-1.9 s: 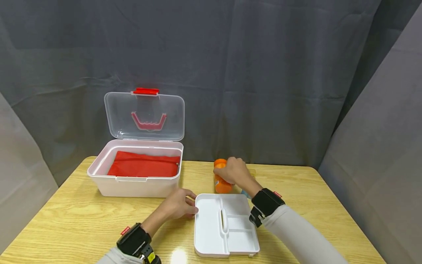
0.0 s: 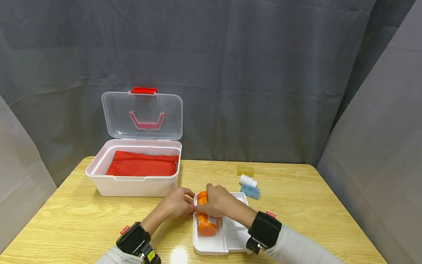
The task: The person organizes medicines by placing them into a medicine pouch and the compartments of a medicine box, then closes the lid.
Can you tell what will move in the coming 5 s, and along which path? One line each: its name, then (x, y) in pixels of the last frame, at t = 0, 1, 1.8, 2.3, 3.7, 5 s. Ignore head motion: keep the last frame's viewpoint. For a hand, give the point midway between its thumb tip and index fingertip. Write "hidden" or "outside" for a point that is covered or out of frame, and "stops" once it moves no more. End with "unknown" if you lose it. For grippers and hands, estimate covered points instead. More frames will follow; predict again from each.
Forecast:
right hand: (207, 201) (208, 203) (211, 202) (213, 202) (258, 184) (259, 191)

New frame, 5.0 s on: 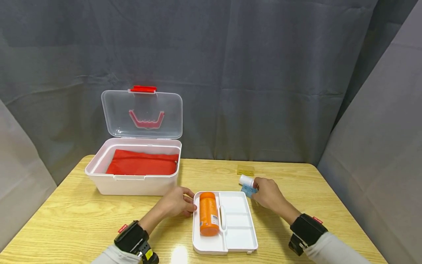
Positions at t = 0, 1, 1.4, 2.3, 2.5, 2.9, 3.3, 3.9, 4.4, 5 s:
blue pill organizer: (251, 191) (251, 192) (251, 189) (243, 202) (241, 209) (240, 219) (240, 228) (240, 236) stops
right hand: (259, 191) (260, 192) (260, 189) (252, 202) (250, 208) (249, 217) (249, 226) (249, 232) (248, 233) (242, 224)

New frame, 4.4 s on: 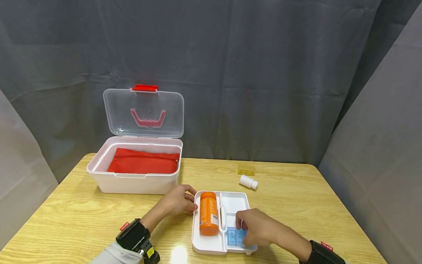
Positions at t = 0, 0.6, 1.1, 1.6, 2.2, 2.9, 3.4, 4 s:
right hand: (248, 233) (243, 224) (253, 187) (254, 178) (254, 181) (255, 183) stops

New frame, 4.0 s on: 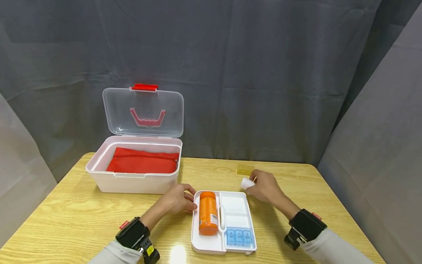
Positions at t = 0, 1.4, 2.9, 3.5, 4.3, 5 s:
small white medicine bottle: (250, 185) (236, 215) (237, 220) stops
right hand: (254, 185) (244, 214) (238, 208) (254, 177) (256, 166) (255, 167)

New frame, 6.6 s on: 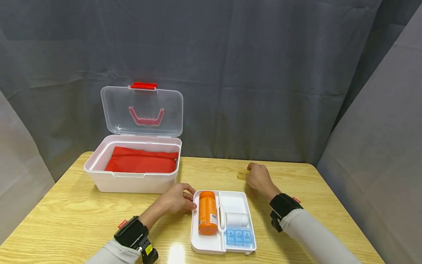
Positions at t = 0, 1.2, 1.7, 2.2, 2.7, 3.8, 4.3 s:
yellow pill organizer: (245, 175) (248, 176) (247, 180) (243, 183) (237, 195) (233, 202) (233, 202)
right hand: (255, 171) (259, 174) (258, 175) (252, 181) (245, 194) (242, 201) (242, 201)

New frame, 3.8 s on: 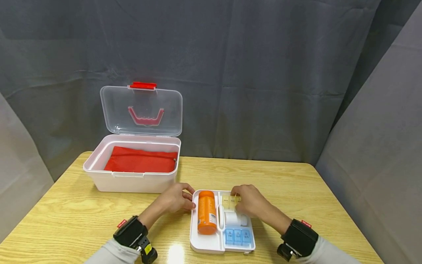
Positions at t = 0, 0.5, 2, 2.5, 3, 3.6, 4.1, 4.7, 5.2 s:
left hand: (202, 200) (202, 199) (202, 199) (202, 199) (215, 189) (232, 212) (229, 213) (224, 208) unknown
right hand: (241, 201) (241, 201) (250, 200) (251, 203) stops

